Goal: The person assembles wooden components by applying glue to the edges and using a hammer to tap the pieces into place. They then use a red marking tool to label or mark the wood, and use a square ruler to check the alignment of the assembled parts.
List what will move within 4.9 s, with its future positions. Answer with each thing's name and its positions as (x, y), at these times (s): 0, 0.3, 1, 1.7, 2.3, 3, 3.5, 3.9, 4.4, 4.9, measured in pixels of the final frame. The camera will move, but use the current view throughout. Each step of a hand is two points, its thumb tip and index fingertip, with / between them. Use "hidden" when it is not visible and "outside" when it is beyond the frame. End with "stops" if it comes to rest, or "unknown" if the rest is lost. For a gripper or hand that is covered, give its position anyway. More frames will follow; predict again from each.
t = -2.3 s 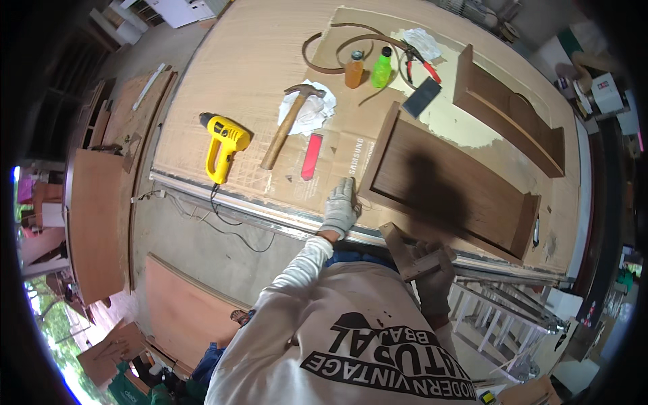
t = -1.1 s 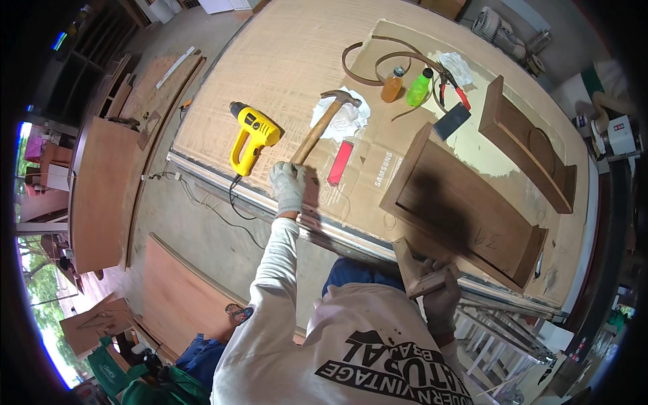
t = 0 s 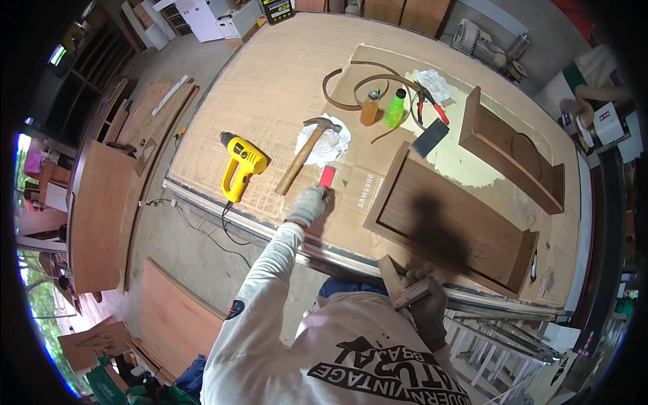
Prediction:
metal try square: (398, 290) (404, 286) (409, 279) (408, 280) (406, 280) (404, 281) (409, 308) (417, 321) (409, 321) (409, 316)
left hand: (327, 197)/(323, 195) (339, 183)/(336, 183) (338, 184)/(335, 182) (339, 179)/(346, 174) (346, 186)/(347, 183) (338, 186)/(340, 181) (332, 182)/(339, 176) (334, 178)/(335, 176) (330, 169)/(332, 164) (335, 190)/(345, 180)
right hand: (433, 278)/(428, 265) (439, 272)/(433, 263) (444, 266)/(436, 255) (442, 267)/(434, 257) (440, 264)/(434, 255) (431, 268)/(425, 260) (435, 305)/(435, 292) (444, 322)/(446, 308) (444, 324)/(445, 307) (446, 319)/(446, 301)

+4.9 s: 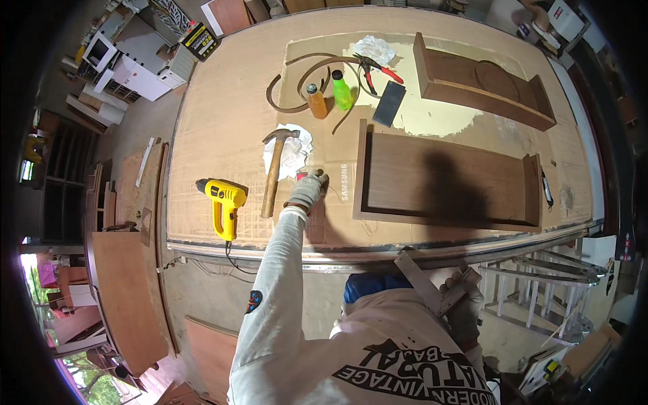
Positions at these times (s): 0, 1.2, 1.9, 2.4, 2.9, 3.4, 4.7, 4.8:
metal try square: (428, 291) (424, 292) (419, 288) (425, 294) (444, 289) (441, 287) (400, 281) (382, 274)
left hand: (320, 190)/(325, 177) (316, 189)/(312, 186) (317, 191)/(312, 184) (294, 174)/(294, 176) (306, 178)/(304, 179) (316, 195)/(314, 192) (303, 184)/(301, 184) (307, 185)/(305, 184)
right hand: (466, 283)/(462, 263) (467, 282)/(460, 266) (456, 279)/(453, 260) (462, 284)/(460, 269) (484, 278)/(478, 264) (482, 276)/(474, 261) (441, 276)/(436, 260) (416, 274)/(414, 258)

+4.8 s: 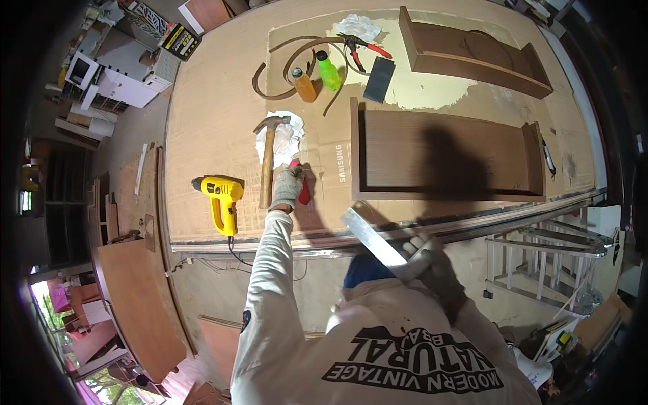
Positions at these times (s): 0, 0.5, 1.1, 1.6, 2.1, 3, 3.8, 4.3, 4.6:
metal try square: (387, 254) (341, 228) (331, 219) (350, 227) (483, 251) (490, 332) (500, 313) (492, 319) (499, 314)
left hand: (303, 171)/(300, 170) (316, 173)/(317, 168) (315, 175)/(316, 170) (313, 166)/(317, 162) (447, 163)/(449, 162) (529, 110)/(526, 109) (513, 105)/(505, 100) (502, 113)/(492, 106) (519, 113)/(510, 106)
right hand: (422, 251)/(418, 235) (363, 239)/(368, 223) (352, 234)/(356, 217) (375, 244)/(375, 225) (492, 266)/(497, 244) (498, 340)/(498, 340) (506, 328)/(505, 330) (489, 333)/(499, 330) (500, 331)/(504, 330)

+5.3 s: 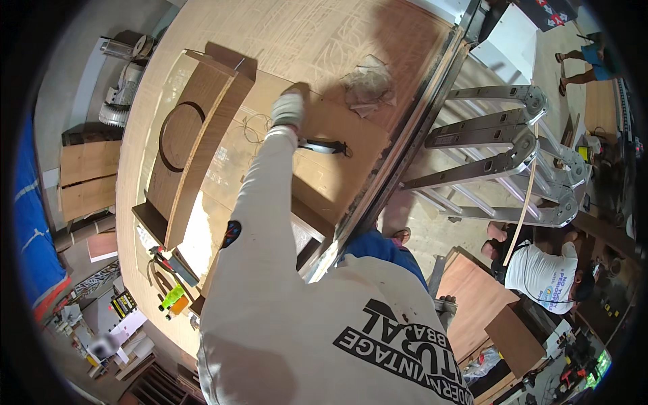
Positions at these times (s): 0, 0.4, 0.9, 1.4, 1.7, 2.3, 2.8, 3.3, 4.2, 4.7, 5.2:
metal try square: (434, 287) (440, 275) (457, 236) (393, 294) (329, 339) (253, 343) (240, 334) (239, 329) (241, 322) (240, 351) (256, 346)
left hand: (297, 100)/(296, 99) (247, 125)/(231, 114) (352, 296)/(334, 297) (367, 323)/(366, 323) (325, 341)/(301, 344) (271, 323)/(260, 328) (244, 312)/(256, 313) (243, 313)/(260, 311) (244, 296)/(262, 291) (266, 318)/(265, 313) (243, 331)/(239, 327)
right hand: (449, 297)/(454, 292) (455, 285)/(459, 280) (462, 232)/(459, 226) (421, 245)/(417, 241) (310, 327)/(312, 333) (261, 371)/(250, 360) (236, 352)/(228, 351) (236, 349)/(229, 347) (237, 352)/(230, 348) (235, 353)/(228, 349) (256, 350)/(247, 341)

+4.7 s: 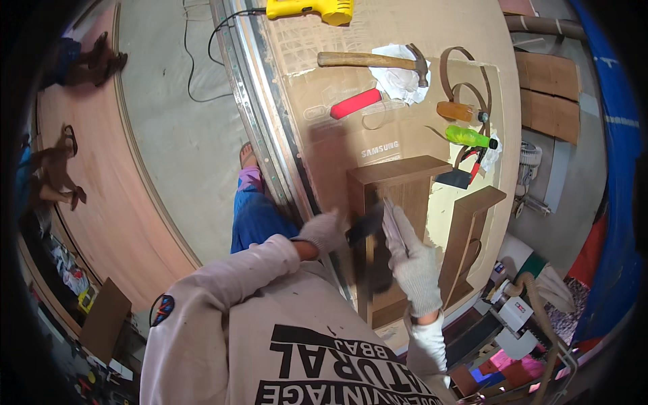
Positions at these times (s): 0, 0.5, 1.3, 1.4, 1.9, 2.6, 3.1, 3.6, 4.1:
metal try square: (376, 221) (360, 256) (367, 276) (369, 276) (359, 257) (355, 277) (369, 334) (338, 362) (349, 362)
left hand: (349, 234)/(340, 206) (356, 168)/(361, 159) (348, 194)/(354, 151) (351, 195)/(353, 155) (368, 164)/(367, 148) (405, 106)/(405, 103) (418, 273)/(418, 268) (426, 286)/(426, 281) (425, 290)/(432, 289)
right hand: (392, 243)/(397, 212) (373, 286)/(381, 265) (374, 304)/(390, 285) (375, 305)/(391, 286) (362, 294)/(380, 273) (344, 306)/(367, 293) (350, 347)/(370, 345) (324, 373)/(335, 370) (338, 374)/(346, 371)

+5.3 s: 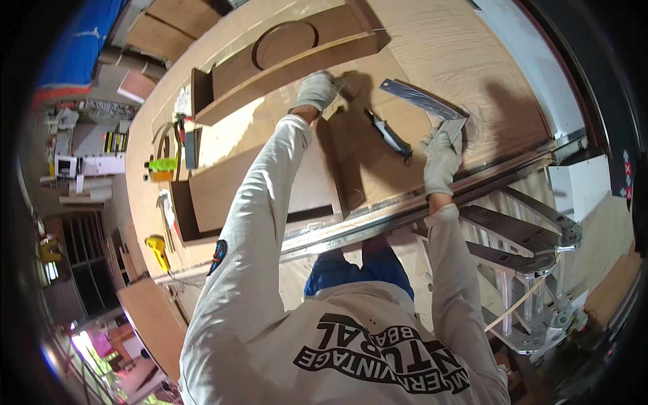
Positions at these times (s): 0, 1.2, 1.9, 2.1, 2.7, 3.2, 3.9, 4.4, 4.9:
metal try square: (435, 106) (415, 111) stops
flat red tool: (178, 232) (178, 232) (178, 232) (178, 232) (178, 232) (178, 232) (187, 230) (185, 262) (187, 262)
wide brown wooden drawer with pencil marking: (253, 187) (253, 187) (260, 185) (260, 183) (239, 197) (257, 186) (248, 193) (238, 193) (226, 209)
left hand: (342, 82)/(330, 82) (251, 215)/(227, 218) (236, 221)/(237, 236) (241, 217)/(240, 230) (224, 234)/(230, 237) (195, 246)/(190, 247) (195, 236)/(196, 238) (195, 265)/(199, 263) (205, 266)/(211, 264)
right hand: (441, 131)/(447, 123) (356, 189)/(357, 189) (352, 176)/(361, 165) (344, 164)/(355, 150) (322, 178)/(333, 170) (330, 170)/(337, 165) (314, 174)/(317, 162) (311, 185)/(312, 174) (287, 201)/(300, 195)

